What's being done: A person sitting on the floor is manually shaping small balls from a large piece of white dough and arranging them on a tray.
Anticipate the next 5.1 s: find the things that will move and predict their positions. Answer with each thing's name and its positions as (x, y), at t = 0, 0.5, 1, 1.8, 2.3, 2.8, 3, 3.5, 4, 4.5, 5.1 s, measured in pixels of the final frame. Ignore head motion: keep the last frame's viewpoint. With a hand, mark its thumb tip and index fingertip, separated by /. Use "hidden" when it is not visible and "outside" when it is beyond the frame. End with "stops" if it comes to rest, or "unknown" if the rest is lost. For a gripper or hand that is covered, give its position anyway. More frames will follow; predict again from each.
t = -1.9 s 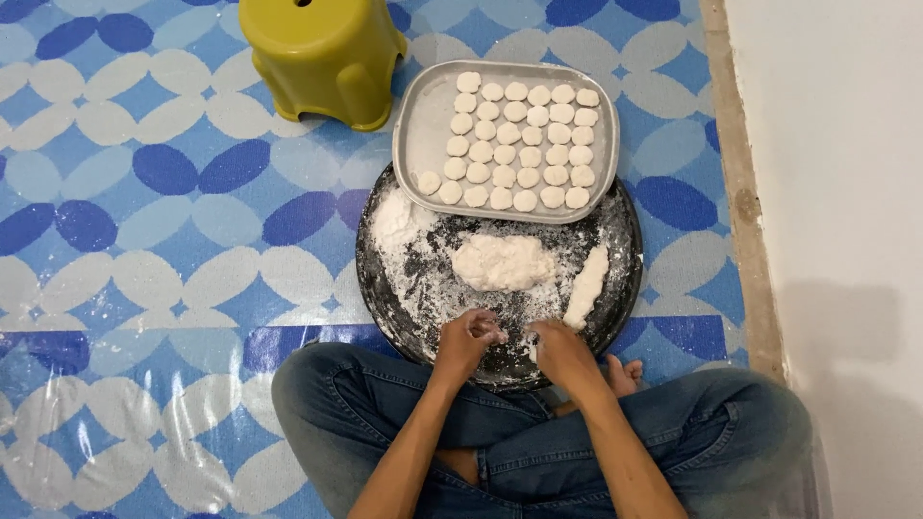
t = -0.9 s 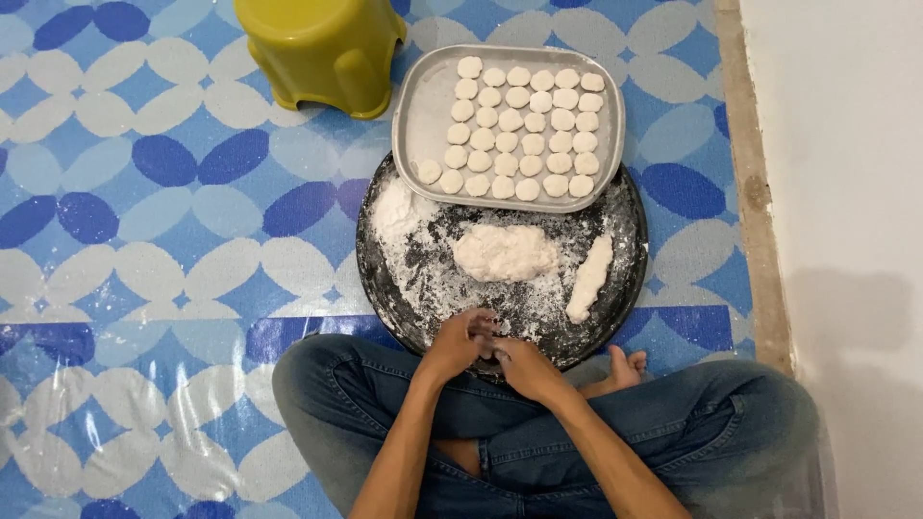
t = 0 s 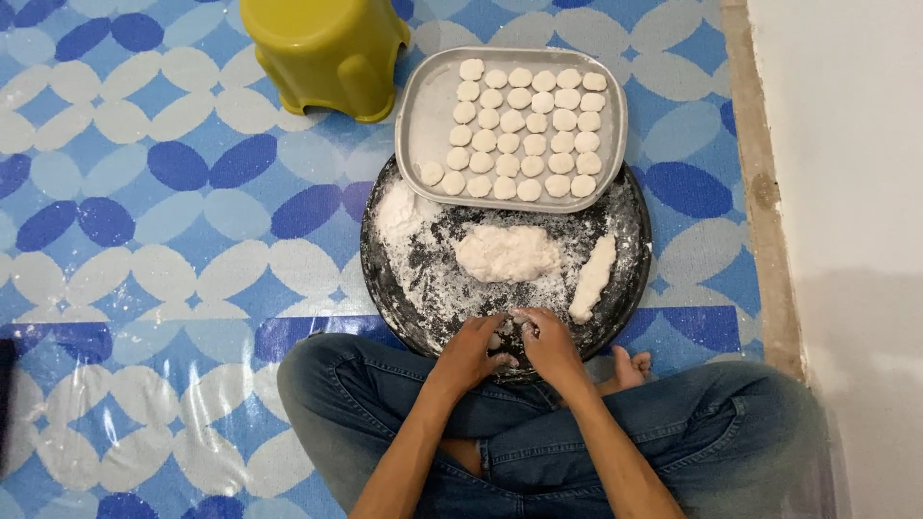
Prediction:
small white dough piece: (495, 342) hidden hidden hidden hidden (448, 273) (443, 278) (443, 278) (443, 278) (443, 278) (420, 279)
left hand: (505, 360)/(505, 315) (494, 357)/(497, 290) (498, 321)/(483, 285) (510, 325)/(471, 297) (508, 326)/(469, 293) (487, 284)/(432, 263) (481, 292)/(421, 275) (481, 299)/(414, 265) (472, 340)/(432, 275) (465, 325)/(418, 265) (468, 313)/(421, 272)
right hand: (528, 326)/(511, 312) (500, 329)/(511, 305) (504, 318)/(537, 291) (529, 300)/(532, 293) (554, 291)/(552, 281) (555, 287)/(551, 279) (551, 289)/(548, 282) (548, 292)/(545, 285) (505, 337)/(524, 303) stops

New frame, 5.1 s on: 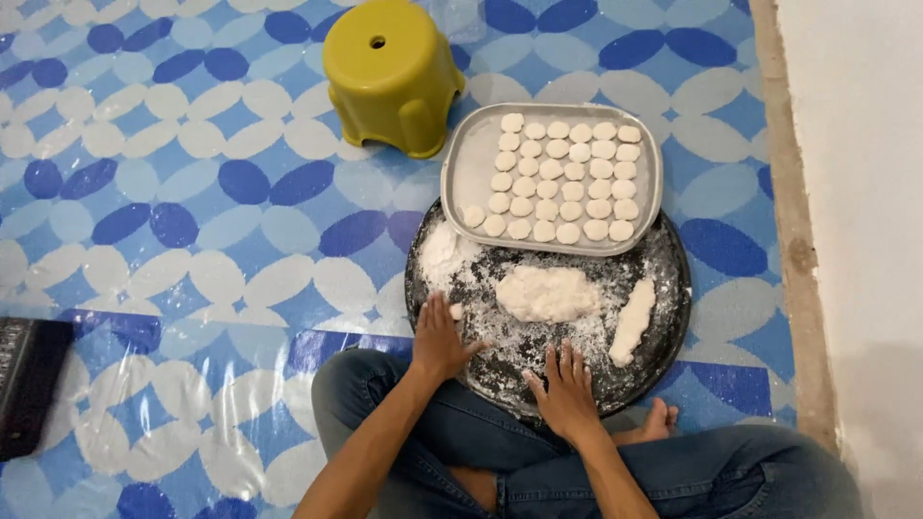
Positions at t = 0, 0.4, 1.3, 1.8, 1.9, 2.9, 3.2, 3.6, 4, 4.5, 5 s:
small white dough piece: (456, 311) (472, 277) hidden hidden hidden hidden hidden (455, 296) hidden hidden hidden
left hand: (495, 349)/(453, 304) (502, 342)/(482, 294) (510, 324)/(491, 279) (486, 308)/(450, 282) (492, 312)/(466, 282) (487, 318)/(441, 292) (493, 323)/(479, 293) (504, 331)/(468, 301) (513, 344)/(488, 307) (530, 381)/(526, 340) (529, 346)/(529, 329)
right hand: (527, 377)/(552, 345) (525, 373)/(552, 344) (549, 354)/(577, 333) (550, 352)/(578, 332) (551, 352)/(578, 331) (552, 353)/(578, 333) (550, 352)/(577, 333) (549, 350)/(576, 332) (549, 347)/(575, 337) (536, 356)/(553, 338) (536, 361)/(541, 336)

